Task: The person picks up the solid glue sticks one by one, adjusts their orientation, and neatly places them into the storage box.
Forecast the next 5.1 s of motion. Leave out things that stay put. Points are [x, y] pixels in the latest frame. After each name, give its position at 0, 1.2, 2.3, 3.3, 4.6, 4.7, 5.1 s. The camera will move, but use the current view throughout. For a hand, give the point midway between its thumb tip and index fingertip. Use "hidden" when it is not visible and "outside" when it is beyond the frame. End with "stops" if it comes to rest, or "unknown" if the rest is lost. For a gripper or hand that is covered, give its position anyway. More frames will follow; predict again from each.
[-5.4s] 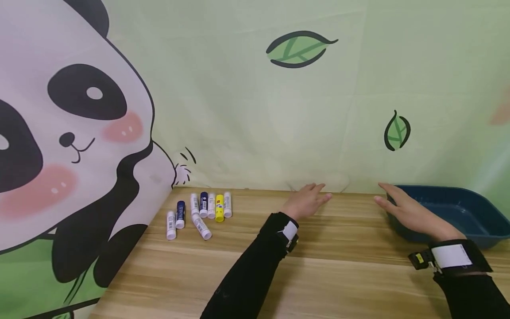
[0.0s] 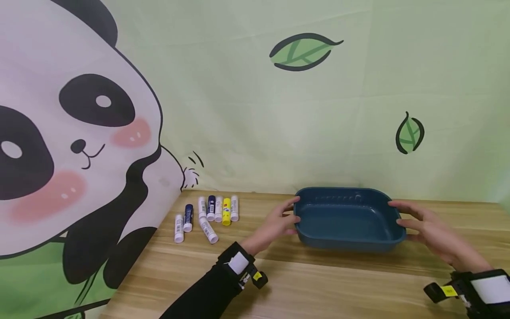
dark teal storage box: [349, 219] [316, 239] [319, 242] stops
left hand: [294, 204] [265, 220] [268, 221] [268, 221] [196, 188] [188, 187] [179, 192]
right hand: [377, 207] [349, 228] stops

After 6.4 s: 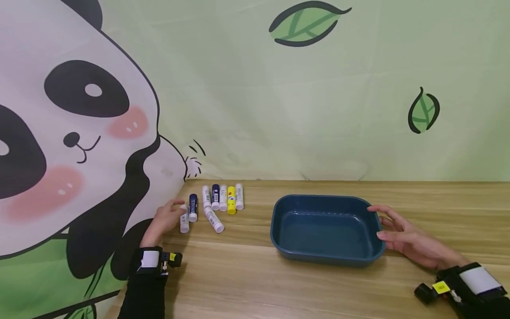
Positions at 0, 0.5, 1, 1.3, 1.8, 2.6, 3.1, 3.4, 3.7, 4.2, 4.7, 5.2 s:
white glue stick: [184, 219] [184, 219] [184, 219] [184, 219] [184, 219] [183, 219] [181, 213] [186, 209] [192, 206] [208, 202] [221, 202] [237, 204]
left hand: [187, 201] [189, 205] [189, 207] [190, 207] [191, 208] [189, 206] [187, 201] [190, 196] [196, 193] [211, 190] [223, 190] [239, 192]

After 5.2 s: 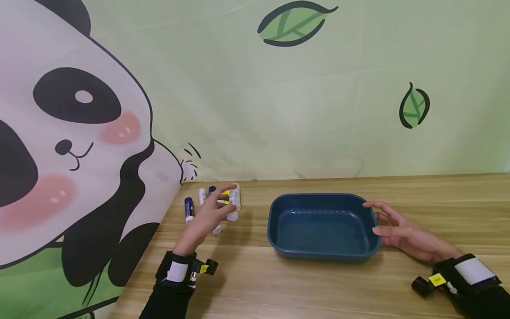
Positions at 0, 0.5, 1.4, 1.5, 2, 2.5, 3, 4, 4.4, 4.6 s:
white glue stick: [233, 205] [247, 209] [264, 214] [266, 215] [280, 217] [286, 218] [286, 227] [284, 230] stops
left hand: [235, 193] [247, 196] [265, 201] [267, 202] [282, 207] [288, 209] [289, 215] [282, 224] stops

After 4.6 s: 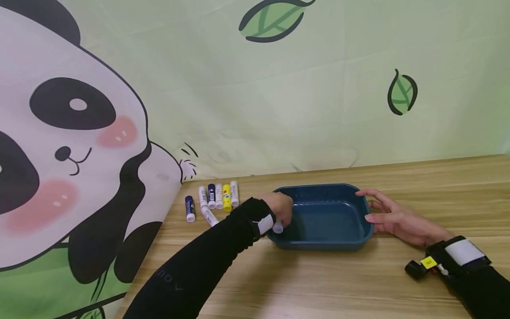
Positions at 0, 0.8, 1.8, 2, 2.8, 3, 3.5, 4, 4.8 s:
left hand: [276, 216] [279, 215] [276, 190] [271, 189] [255, 176] [251, 176] [234, 175] [220, 175] [191, 183]

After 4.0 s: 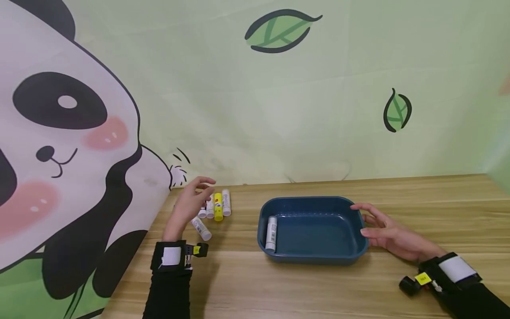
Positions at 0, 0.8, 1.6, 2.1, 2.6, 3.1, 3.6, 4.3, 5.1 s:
navy blue glue stick: [179, 216] [179, 216] [179, 217] [179, 217] [180, 217] [180, 217] [189, 199] [212, 193] [232, 193]
left hand: [214, 183] [182, 189] [181, 203] [184, 205] [185, 206] [184, 204] [193, 188] [215, 183] [233, 183]

